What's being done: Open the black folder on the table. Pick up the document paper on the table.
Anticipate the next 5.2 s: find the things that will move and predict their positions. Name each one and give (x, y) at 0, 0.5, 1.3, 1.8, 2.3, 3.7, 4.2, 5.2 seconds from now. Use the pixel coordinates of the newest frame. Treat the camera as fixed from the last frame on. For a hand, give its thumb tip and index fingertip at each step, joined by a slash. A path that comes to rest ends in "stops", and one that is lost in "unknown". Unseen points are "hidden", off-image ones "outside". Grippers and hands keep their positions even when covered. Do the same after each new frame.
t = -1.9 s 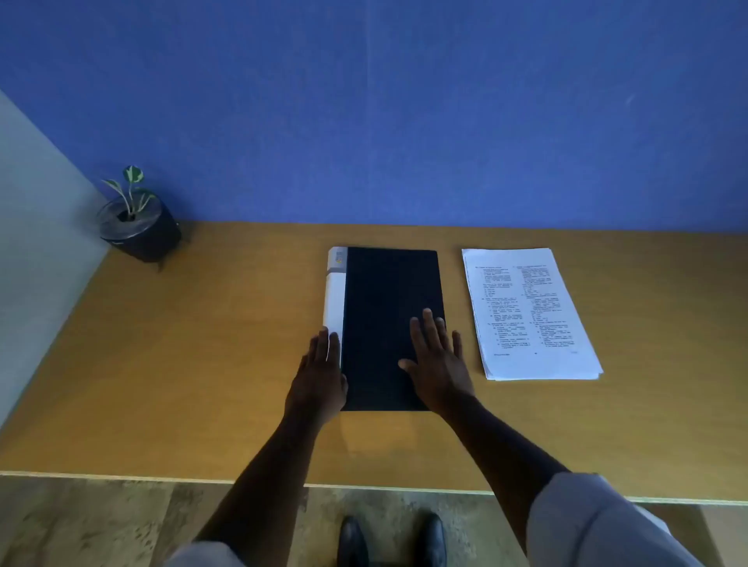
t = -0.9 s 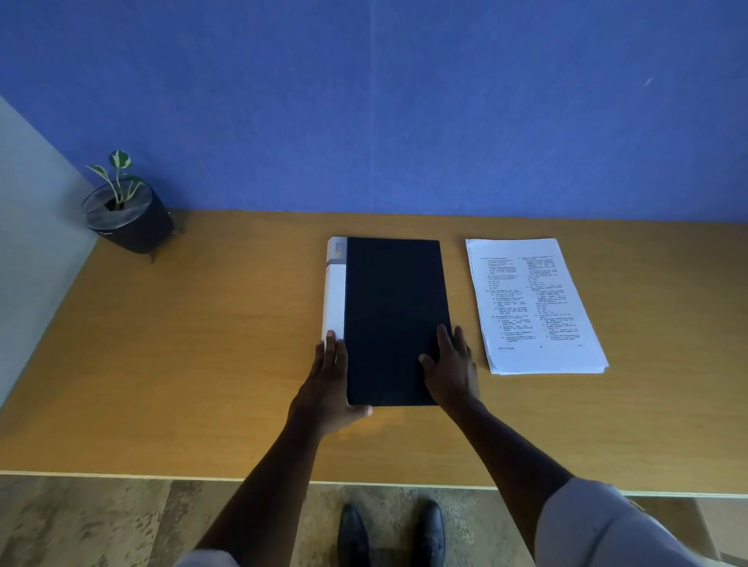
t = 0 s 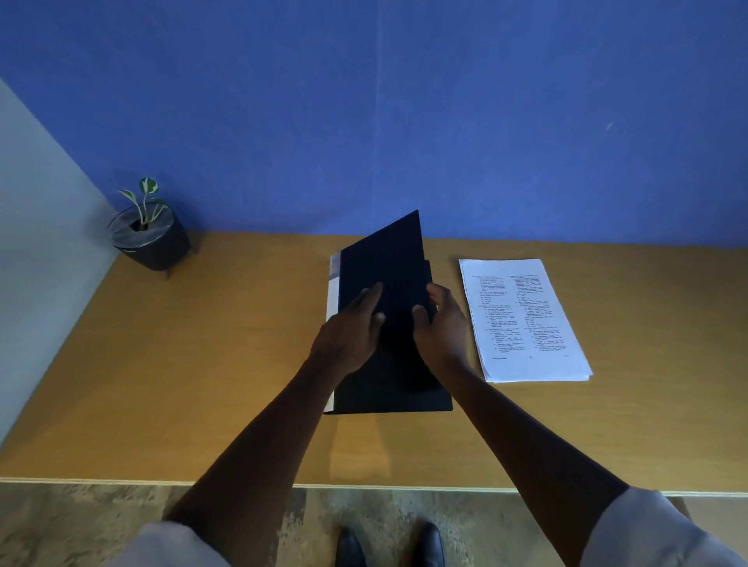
black folder: (386, 325) (368, 332) (322, 329) stops
left hand: (382, 311)/(378, 279) (353, 269)/(357, 249) (204, 313)/(200, 280) (219, 341)/(191, 309) (230, 352)/(200, 333) (341, 337)/(313, 306) (340, 326)/(315, 306) (338, 281)/(330, 291)
right hand: (420, 305)/(430, 285) (363, 287)/(353, 271) (361, 358)/(368, 333) (372, 379)/(382, 344) (373, 379)/(383, 344) (368, 348)/(380, 321) stops

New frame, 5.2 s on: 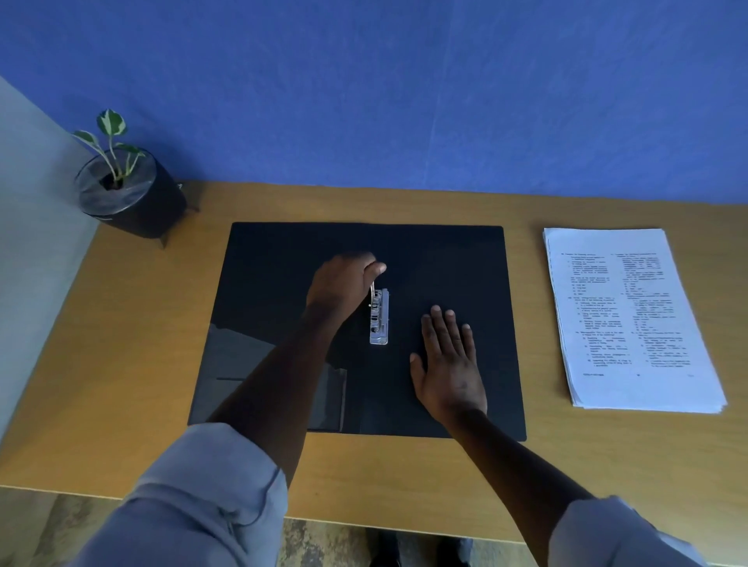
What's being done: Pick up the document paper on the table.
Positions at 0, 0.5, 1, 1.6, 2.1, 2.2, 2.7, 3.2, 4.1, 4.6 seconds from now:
left hand: (379, 263)/(367, 274) (374, 287)/(367, 259) (361, 341)/(347, 304) (518, 380)/(513, 326) (598, 348)/(576, 312) (592, 338)/(572, 316) (597, 323)/(578, 316) (590, 309)/(596, 315) (608, 314)/(591, 308) (601, 306)/(585, 293)
right hand: (416, 351)/(432, 316) (418, 352)/(433, 316) (415, 353)/(430, 313) (555, 362)/(586, 321) (661, 362)/(698, 323) (667, 364)/(702, 328) (666, 362)/(694, 333) (666, 361)/(695, 330) (665, 363)/(693, 331) (664, 349)/(700, 322)

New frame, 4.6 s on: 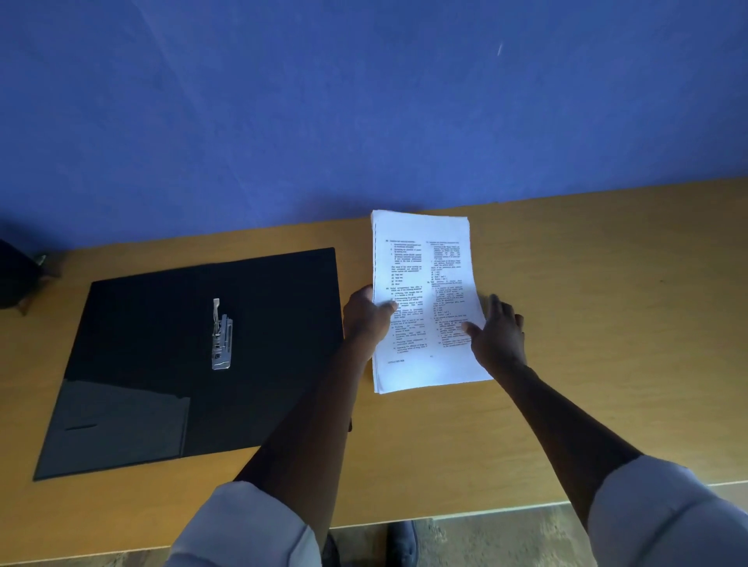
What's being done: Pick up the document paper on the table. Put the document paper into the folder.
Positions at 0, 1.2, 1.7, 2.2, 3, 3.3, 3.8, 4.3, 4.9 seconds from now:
stack of printed papers: (427, 299) (337, 290) (337, 288) (340, 291) (346, 287) (345, 282) (328, 320) (309, 342) (294, 334)
left hand: (393, 299)/(386, 291) (277, 311)/(270, 284) (274, 308)/(268, 287) (272, 310)/(264, 289) (272, 313)/(277, 309) (275, 306)/(279, 313) (269, 337)/(278, 326) (255, 359)/(256, 355) (204, 340)/(201, 333)
right hand: (464, 327)/(490, 299) (392, 307)/(394, 289) (390, 306)/(385, 287) (393, 307)/(390, 285) (401, 309)/(395, 294) (403, 306)/(393, 293) (374, 314)/(376, 307) (350, 327)/(349, 318) (332, 321)/(332, 311)

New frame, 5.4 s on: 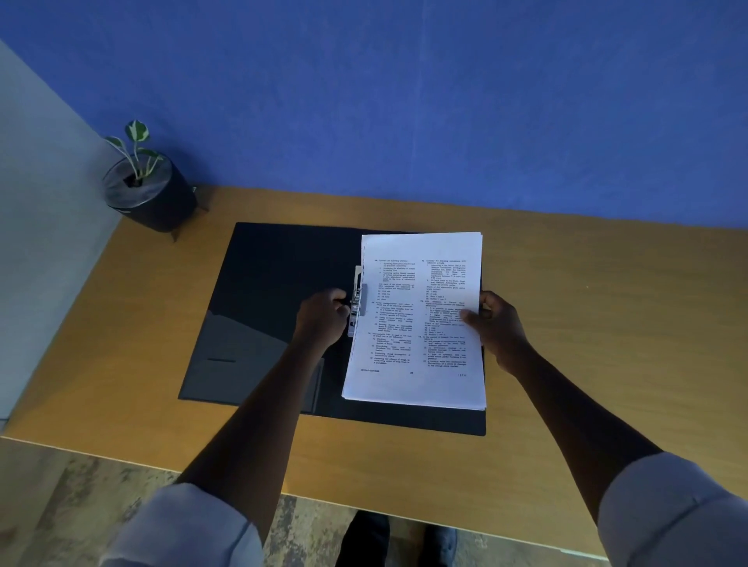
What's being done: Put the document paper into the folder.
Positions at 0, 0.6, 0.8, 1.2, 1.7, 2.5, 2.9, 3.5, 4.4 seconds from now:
left hand: (342, 306)/(342, 294) (346, 308)/(346, 297) (342, 310)/(344, 301) (332, 330)/(344, 328) (334, 335)/(346, 335) (368, 407)/(343, 338) (366, 399)/(343, 338) (364, 398)/(341, 339) (357, 405)/(345, 357)
right hand: (461, 312)/(464, 305) (461, 313)/(464, 305) (461, 316)/(471, 306) (471, 321)/(478, 305) (473, 321)/(472, 308) (432, 273)/(434, 244) (415, 269)/(419, 241) (414, 267)/(413, 233) (485, 420)/(483, 398)

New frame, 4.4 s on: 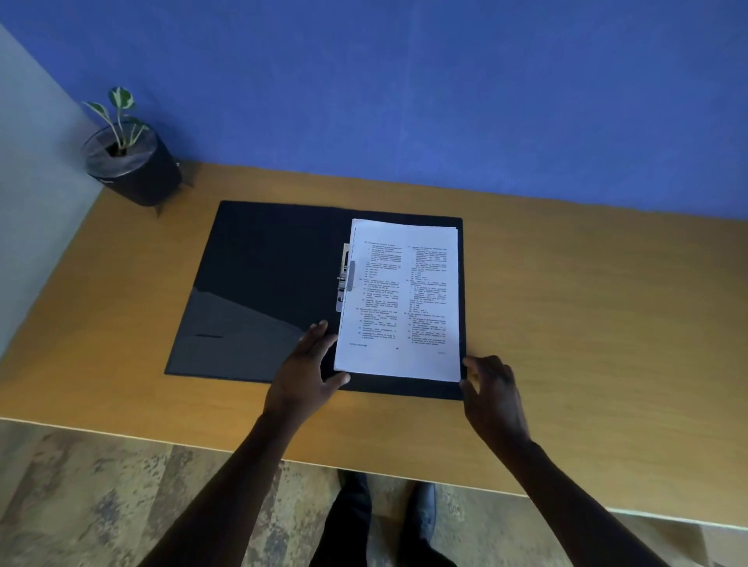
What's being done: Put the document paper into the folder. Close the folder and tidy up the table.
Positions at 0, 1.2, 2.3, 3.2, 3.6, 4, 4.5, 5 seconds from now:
left hand: (346, 374)/(334, 329) (330, 312)/(327, 291) (335, 248)/(338, 228) (340, 281)/(337, 265) (344, 301)/(331, 264) (345, 304)/(331, 264) (344, 302)/(326, 269) (284, 334)/(231, 328)
right hand: (467, 385)/(465, 365) (410, 313)/(423, 284) (380, 307)/(404, 272) stops

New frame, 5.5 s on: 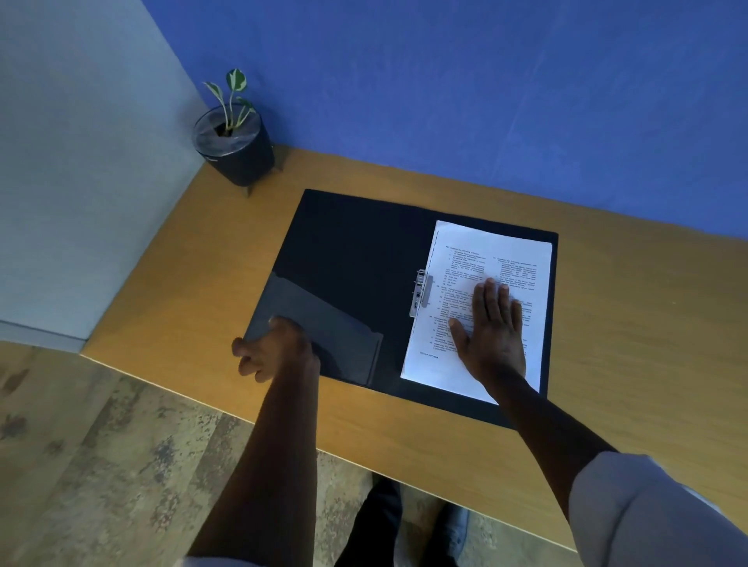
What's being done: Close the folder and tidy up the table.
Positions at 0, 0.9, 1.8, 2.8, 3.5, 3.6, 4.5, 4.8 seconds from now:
black folder: (411, 296) (405, 290) (434, 302) (507, 313) (485, 314) stops
left hand: (274, 321)/(243, 340) (261, 229)/(269, 231) (378, 190)/(378, 200) (587, 278)/(567, 276) (564, 315)/(560, 307) (563, 314)/(559, 305) (519, 345)/(518, 314) (484, 344)/(473, 302)
right hand: (456, 320)/(485, 286) (457, 319)/(485, 285) (516, 332)/(535, 303) (582, 355)/(601, 324) (588, 356)/(601, 323) (589, 356)/(601, 323) (588, 354)/(604, 320) (561, 359)/(578, 326)

